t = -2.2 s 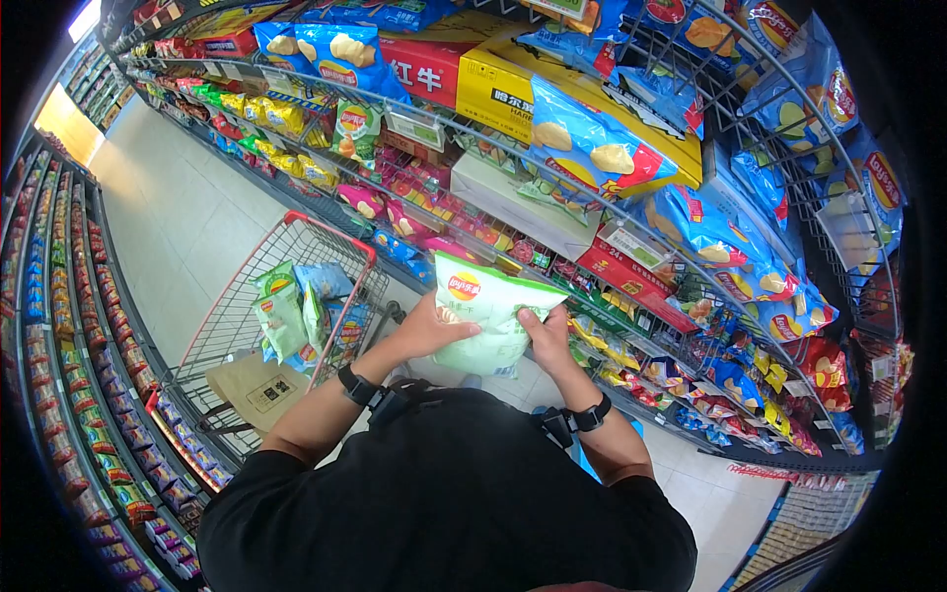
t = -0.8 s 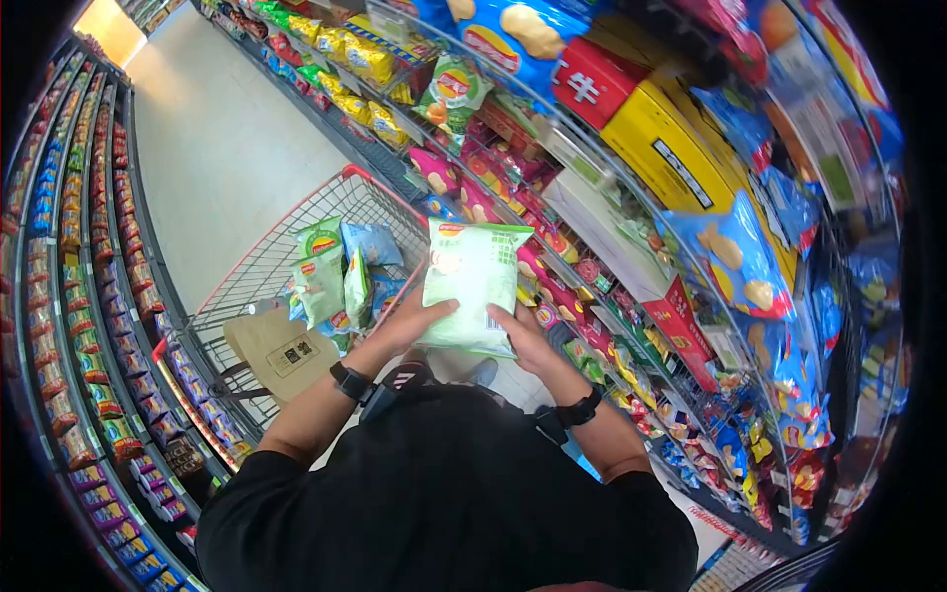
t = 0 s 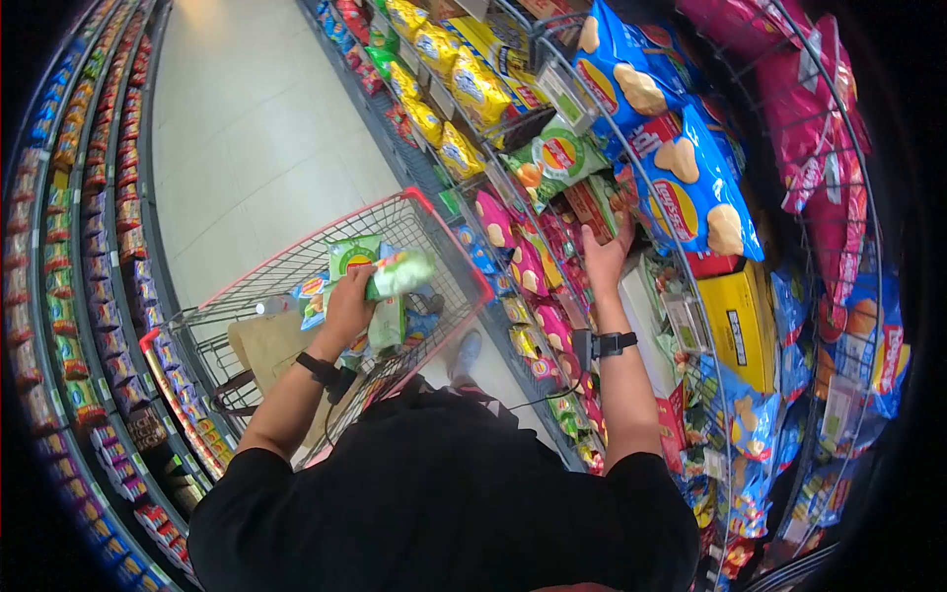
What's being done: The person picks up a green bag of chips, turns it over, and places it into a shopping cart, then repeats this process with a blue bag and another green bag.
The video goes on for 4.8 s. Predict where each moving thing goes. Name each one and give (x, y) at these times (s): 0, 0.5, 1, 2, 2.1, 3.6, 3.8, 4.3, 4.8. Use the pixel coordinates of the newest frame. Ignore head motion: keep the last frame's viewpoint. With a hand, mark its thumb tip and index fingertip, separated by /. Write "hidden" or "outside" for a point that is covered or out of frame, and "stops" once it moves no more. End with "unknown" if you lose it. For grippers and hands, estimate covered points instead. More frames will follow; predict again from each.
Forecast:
light green Lay's chip bag: (397, 277) (403, 299) (397, 292) stops
light green Lay's chip bag: (553, 160) (557, 163) (548, 164) (511, 289) (517, 306) (557, 416) (533, 395) (503, 379) (540, 365)
left hand: (374, 302)/(373, 269) (414, 320)/(413, 303) (438, 304)/(440, 289) (498, 296)/(506, 245) (506, 305)/(511, 267) (553, 451)/(553, 409) (526, 432)/(524, 395) (488, 407)/(488, 372) (493, 409)/(508, 377)
right hand: (588, 229)/(626, 211) (570, 195)/(607, 184) (573, 170)/(574, 175) (547, 306)/(550, 292) (547, 325)/(558, 305) (600, 424)/(598, 402) (552, 431)/(547, 406) (521, 410)/(513, 390) (548, 396)/(551, 377)

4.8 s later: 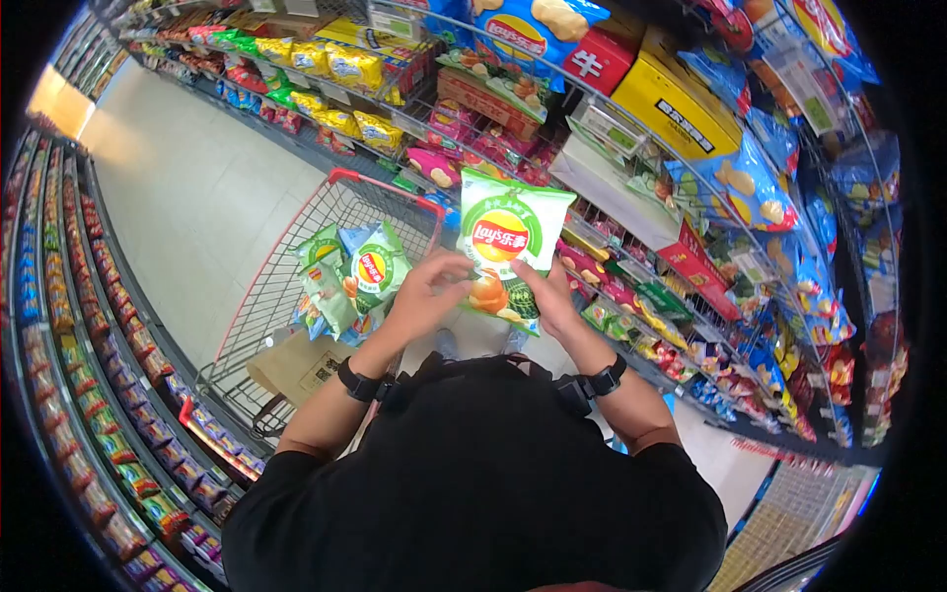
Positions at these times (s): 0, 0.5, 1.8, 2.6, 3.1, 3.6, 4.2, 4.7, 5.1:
light green Lay's chip bag: (506, 246) (437, 239) (451, 266) (450, 263) (442, 265) (435, 267) (313, 265) hidden hidden
left hand: (468, 296)/(468, 260) (435, 261)/(427, 238) (441, 261)/(439, 243) (438, 265)/(444, 253) (430, 268)/(435, 253) (424, 271)/(427, 255) (318, 292)/(291, 264) (445, 291)/(440, 268) (679, 250)/(694, 224)
right hand: (516, 261)/(517, 246) (484, 281)/(491, 230) (478, 285)/(474, 262) (481, 276)/(468, 272) (478, 275)/(464, 270) (469, 279)/(459, 272) (484, 288)/(473, 281) (618, 283)/(616, 259) (753, 288)/(759, 271)

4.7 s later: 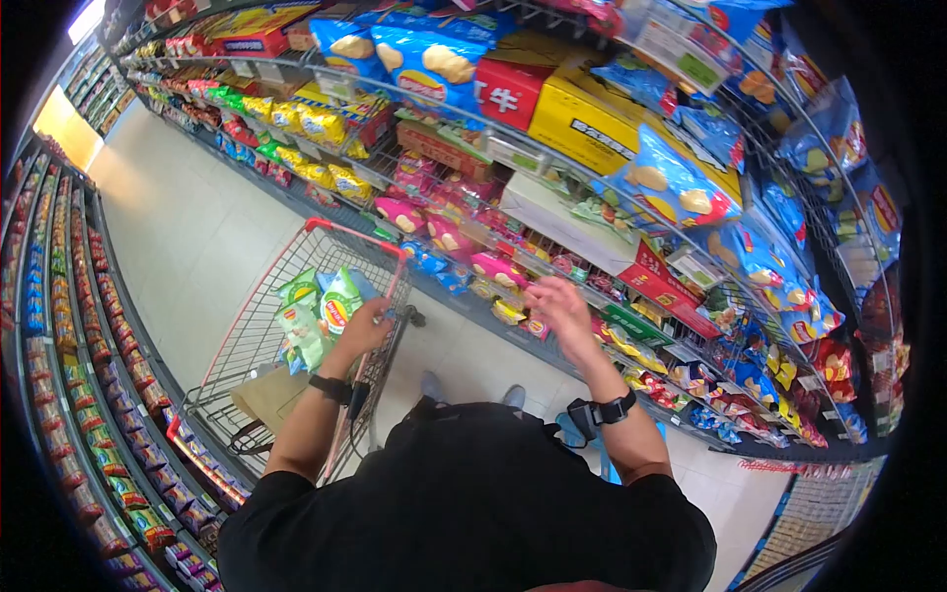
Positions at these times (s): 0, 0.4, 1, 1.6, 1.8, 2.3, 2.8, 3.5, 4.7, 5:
light blue Lay's chip bag with red stripe: (750, 256) (750, 256) (757, 255) (764, 344) (671, 357) (442, 324) (402, 309) (426, 282) (387, 315) (382, 301)
left hand: (391, 321)/(389, 301) (588, 259)/(601, 230) (740, 263)/(754, 212) (753, 351)/(768, 359) (681, 334)/(697, 322) (432, 335)/(416, 285) (392, 335)/(372, 286) (400, 320)/(397, 289) (388, 345)/(387, 302) (376, 318)/(374, 287)
right hand: (544, 303)/(543, 280) (699, 291)/(705, 272) (764, 302)/(796, 279) (739, 375)/(792, 313) (666, 393)/(679, 307) (475, 326)/(481, 281) (411, 312)/(419, 284) (433, 296)/(448, 274) (416, 317)/(426, 287) (412, 328)/(416, 304)

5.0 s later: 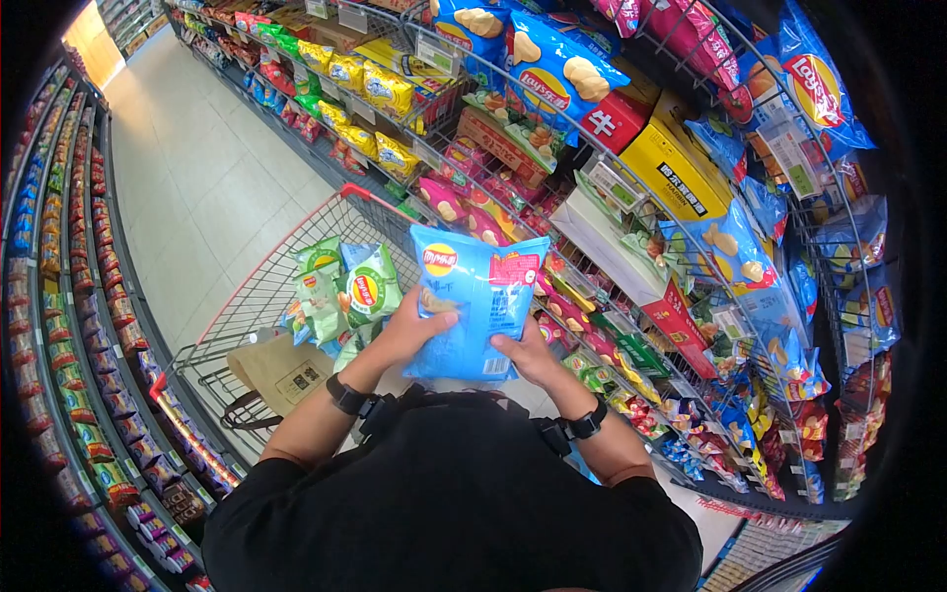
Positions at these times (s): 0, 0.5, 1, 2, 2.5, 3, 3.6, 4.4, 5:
light blue Lay's chip bag with red stripe: (472, 303) (475, 299) (472, 305) (465, 299) (459, 296) (319, 280) (338, 327) stops
light blue lime Lay's chip bag: (729, 253) (729, 253) (729, 253) (729, 253) (729, 253) (729, 253) (729, 253) (729, 253) (765, 320)
left hand: (456, 318)/(447, 281) (454, 311)/(445, 285) (454, 316)/(441, 282) (442, 305)/(442, 288) (436, 307)/(434, 291) (322, 315)/(297, 279) (568, 296)/(569, 256) (716, 290)/(727, 244) (751, 349)/(780, 305)
right hand: (494, 335)/(490, 308) (504, 312)/(492, 301) (501, 317)/(487, 309) (489, 310)/(478, 303) (481, 310)/(476, 300) (522, 319)/(516, 297) (711, 331)/(729, 314) (749, 336)/(776, 301) (764, 377)/(787, 344)

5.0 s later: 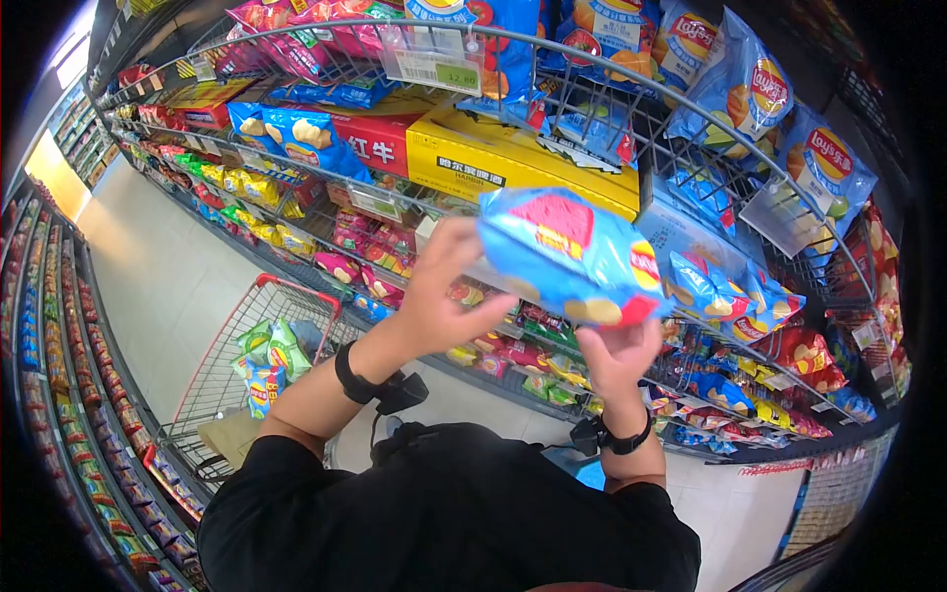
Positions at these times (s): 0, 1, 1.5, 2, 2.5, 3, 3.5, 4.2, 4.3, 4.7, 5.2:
light blue lime Lay's chip bag: (570, 259) (444, 364) (327, 343) (311, 341) (347, 339) (323, 298) (360, 320) (367, 301) (370, 301) (349, 310) (324, 310)
left hand: (508, 304)/(504, 230) (437, 379)/(422, 334) (309, 352)/(305, 316) (287, 341)/(290, 317) (332, 342)/(316, 312) (341, 329)/(309, 298) (351, 341)/(336, 306) (356, 318)/(346, 297) (359, 322)/(354, 305) (337, 316)/(348, 317) (311, 323)/(316, 317)
right hand: (579, 334)/(623, 275) (454, 390)/(459, 339) (340, 338)/(349, 316) (325, 343)/(332, 328) (365, 332)/(363, 318) (359, 334)/(355, 302) (374, 318)/(378, 295) (385, 305)/(384, 294) (390, 299)/(386, 293) (374, 317)/(370, 314) (352, 311)/(349, 310)

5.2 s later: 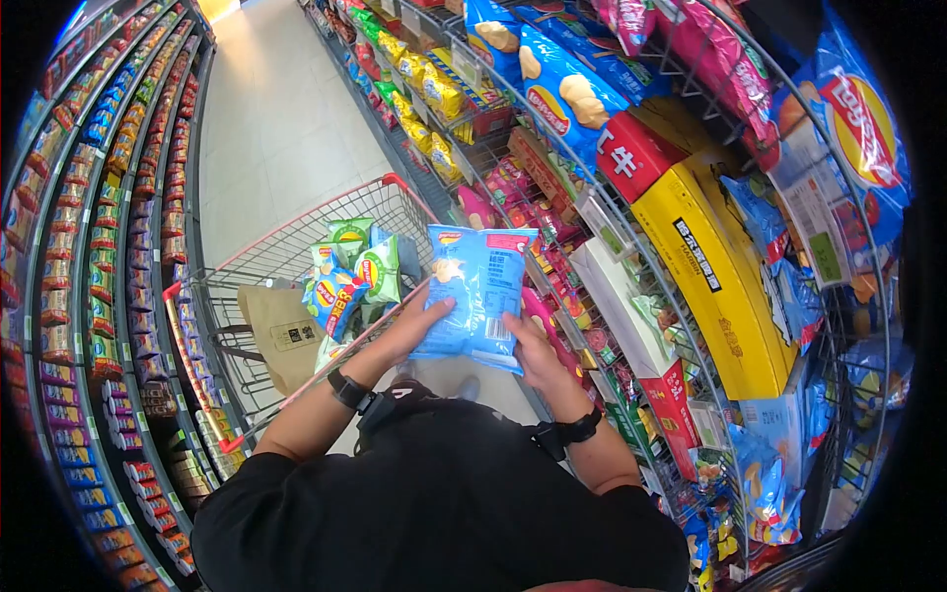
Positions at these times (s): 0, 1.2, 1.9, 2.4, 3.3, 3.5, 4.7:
light blue lime Lay's chip bag: (475, 296) (361, 234) (353, 221) (372, 193) stops
dark blue Lay's chip bag: (564, 98) (564, 98) (564, 98) (564, 98) (568, 103) (585, 122) (430, 272)
left hand: (451, 299)/(453, 285) (343, 236)/(351, 232) (343, 228)/(339, 225) (447, 138)/(458, 100) (536, 67)/(538, 61) (529, 80)/(531, 76) (401, 259)/(400, 234)
right hand: (505, 316)/(494, 302) (390, 249)/(409, 225) (400, 262)/(405, 251) (583, 215)/(612, 175) (597, 176)/(652, 133) (545, 168)/(622, 115) (425, 286)/(436, 254)

